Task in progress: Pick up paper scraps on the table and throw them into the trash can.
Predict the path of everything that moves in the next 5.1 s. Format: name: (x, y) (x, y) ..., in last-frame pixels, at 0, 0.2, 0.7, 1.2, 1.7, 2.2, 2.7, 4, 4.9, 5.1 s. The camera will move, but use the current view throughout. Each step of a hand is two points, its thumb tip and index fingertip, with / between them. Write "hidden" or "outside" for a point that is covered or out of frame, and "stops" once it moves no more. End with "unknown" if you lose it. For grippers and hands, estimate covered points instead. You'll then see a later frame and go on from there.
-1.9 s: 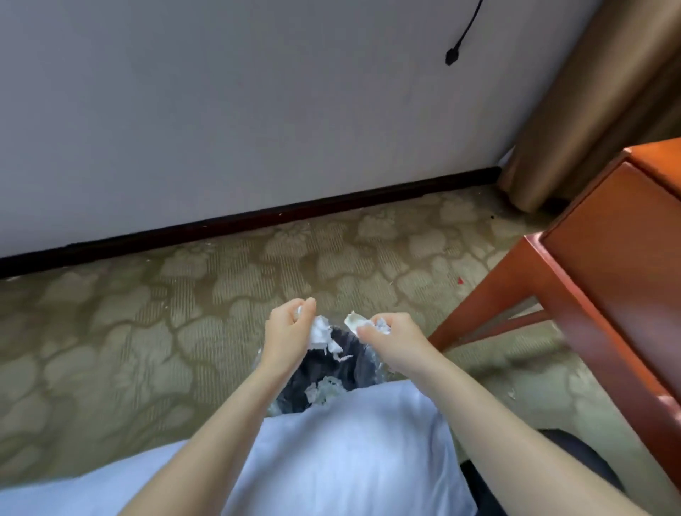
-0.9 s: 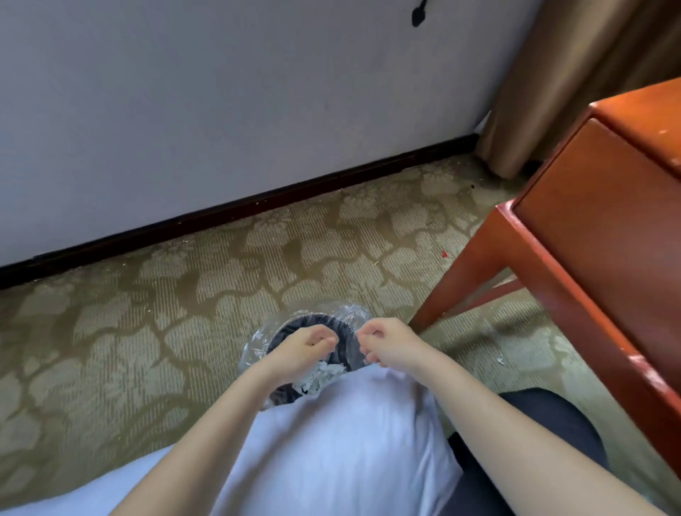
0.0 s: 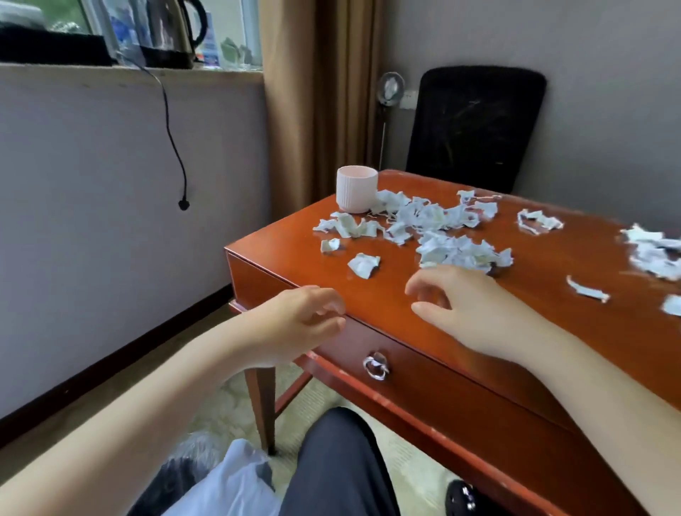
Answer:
bunch of white paper pieces: (347, 229) (347, 229) (347, 229) (359, 228) (363, 244) (359, 239) (364, 239) (413, 190) (142, 330) (110, 396)
large crumpled bunch of white paper scraps: (460, 253) (460, 253) (460, 253) (450, 251) (444, 249) (452, 249) (465, 246) (488, 174) (190, 283) (131, 351)
left hand: (348, 314)/(353, 310) (387, 305)/(384, 283) (385, 264)/(349, 222) (382, 235)/(351, 204) (364, 222)/(355, 224) (363, 225)/(342, 220) (366, 222)/(353, 231) (402, 144)/(397, 185) (115, 279)/(95, 328) (76, 351)/(75, 402)
right hand: (406, 301)/(398, 291) (481, 332)/(471, 305) (475, 295)/(478, 302) (445, 255)/(447, 241) (444, 251)/(447, 228) (462, 245)/(461, 242) (474, 229)/(475, 234) (507, 126)/(511, 166) (174, 234)/(196, 275) (124, 310)/(149, 343)

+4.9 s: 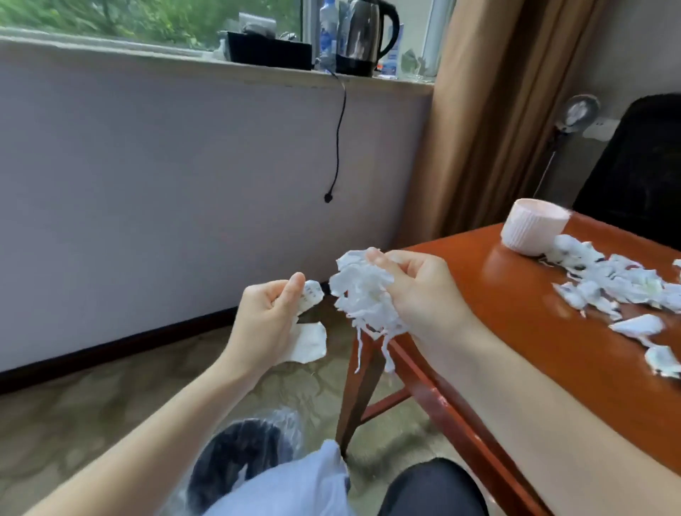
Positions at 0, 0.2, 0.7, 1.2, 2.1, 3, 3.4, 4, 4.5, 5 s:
bunch of white paper pieces: (305, 322) (254, 364) (221, 426) (221, 453) hidden hidden hidden hidden hidden hidden
large crumpled bunch of white paper scraps: (365, 295) (291, 338) (247, 414) (237, 445) hidden hidden hidden hidden hidden hidden
bunch of long white paper strips: (592, 263) (592, 263) (592, 263) (592, 263) (592, 263) (592, 263) (592, 263) (592, 263) (598, 270) (602, 278)
tangled bunch of white paper scraps: (644, 285) (644, 285) (644, 285) (644, 285) (644, 285) (644, 285) (644, 285) (644, 285) (649, 301) (629, 303)
left hand: (301, 269)/(277, 311) (246, 317)/(234, 361) (208, 401)/(208, 425) (208, 447)/(208, 457) (316, 403)/(315, 408) (637, 371)/(607, 334) (653, 334)/(601, 280) (633, 311)/(609, 260) (628, 301)/(617, 277) (632, 303)/(614, 289)
right hand: (368, 244)/(370, 288) (294, 296)/(308, 337) (251, 392)/(251, 411) (245, 438)/(239, 451) (324, 408)/(321, 420) outside outside (646, 331)/(665, 301) (631, 310)/(652, 273) (634, 304)/(635, 293)

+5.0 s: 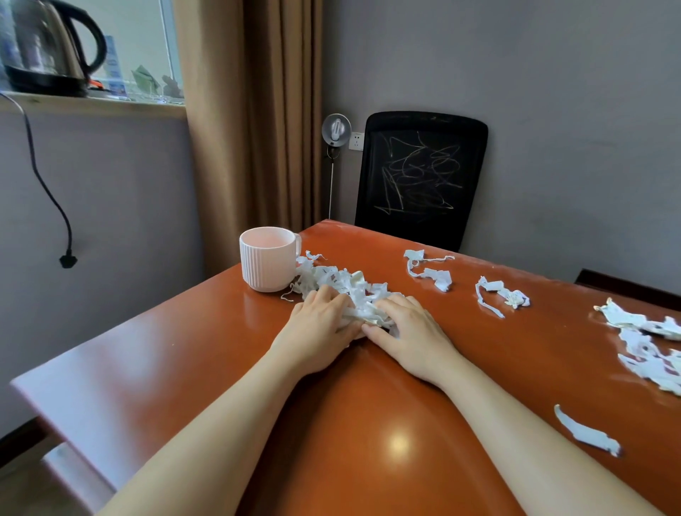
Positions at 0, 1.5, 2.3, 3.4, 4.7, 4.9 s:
bunch of long white paper strips: (338, 297) (327, 295) (130, 244) outside outside hidden
tangled bunch of white paper scraps: (375, 307) (432, 262) (315, 228) outside outside hidden
left hand: (362, 318)/(351, 305) (310, 260)/(308, 298) (91, 133)/(73, 213) outside outside outside
right hand: (361, 320)/(366, 304) (432, 240)/(421, 261) (301, 171)/(291, 185) outside outside outside

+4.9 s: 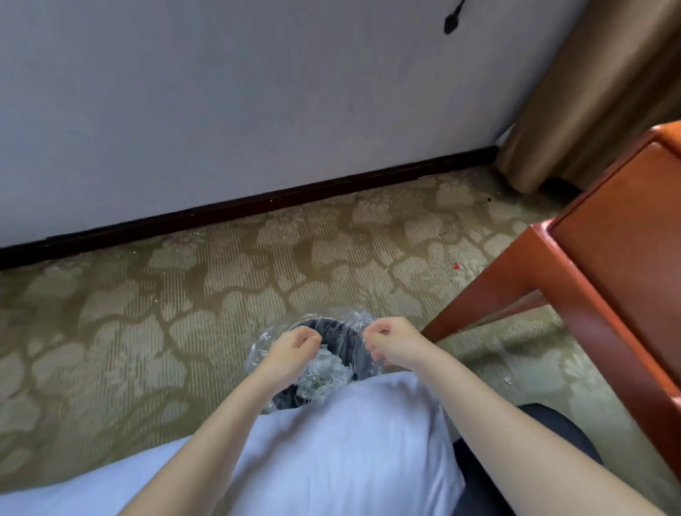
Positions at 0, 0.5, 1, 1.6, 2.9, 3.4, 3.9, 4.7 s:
left hand: (316, 335)/(323, 338) (503, 319)/(481, 313) outside outside outside outside outside outside
right hand: (370, 334)/(368, 347) (554, 295)/(539, 300) unknown

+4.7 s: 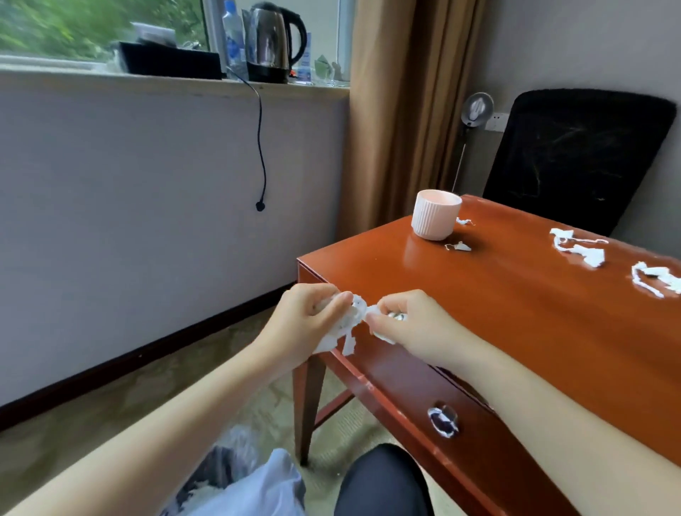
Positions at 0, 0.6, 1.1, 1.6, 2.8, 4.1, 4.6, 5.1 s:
clump of shredded white paper: (346, 322) (179, 424) (167, 465) (172, 479) hidden hidden hidden hidden
small bunch of white paper shreds: (383, 321) (224, 405) (193, 440) (197, 470) hidden hidden hidden hidden
white paper scrap with thin tail: (579, 248) (579, 248) (579, 248) (579, 248) (579, 248) (567, 235) (560, 236) (559, 255)
left hand: (352, 289)/(330, 323) (183, 410)/(166, 437) (161, 466)/(164, 483) (158, 480)/(168, 493) (381, 318)/(378, 316) (507, 229)/(485, 215) (506, 225)/(485, 231) (500, 237)/(490, 246)
right hand: (364, 309)/(381, 337) (228, 408)/(250, 421) (205, 450)/(217, 447) (207, 448)/(208, 463) (421, 308)/(411, 316) (555, 237)/(564, 226) (551, 235)/(555, 234) (562, 249)/(561, 249)

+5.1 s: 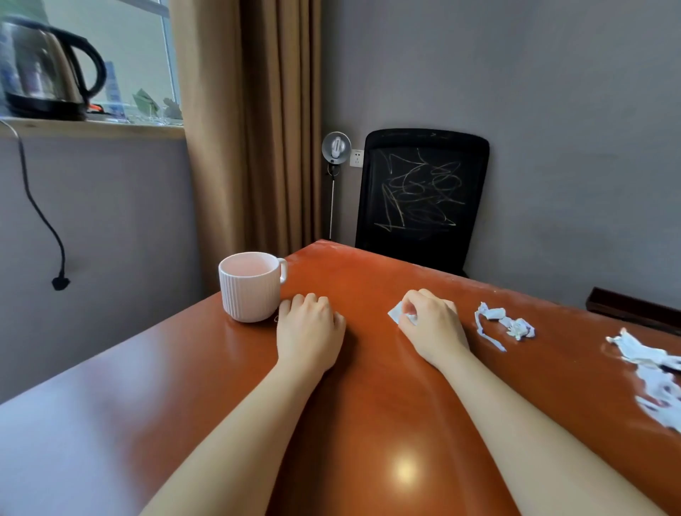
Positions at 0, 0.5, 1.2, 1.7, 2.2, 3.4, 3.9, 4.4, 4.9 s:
tiny thin white paper scraps: (286, 310) (286, 310) (342, 328) hidden hidden (86, 487) hidden outside outside
white paper scrap with thin tail: (403, 313) (410, 330) (408, 326) (415, 331) (416, 332) (354, 417) outside outside outside
left hand: (333, 304)/(324, 317) (313, 322)/(280, 310) (361, 325)/(338, 303) (348, 315)/(332, 327) (303, 307)/(289, 310) (156, 392)/(165, 425) outside outside outside
right hand: (404, 306)/(404, 305) (405, 328)/(430, 300) (392, 325)/(404, 298) (397, 321)/(405, 325) (400, 320)/(408, 325) (333, 379)/(344, 402) outside outside outside

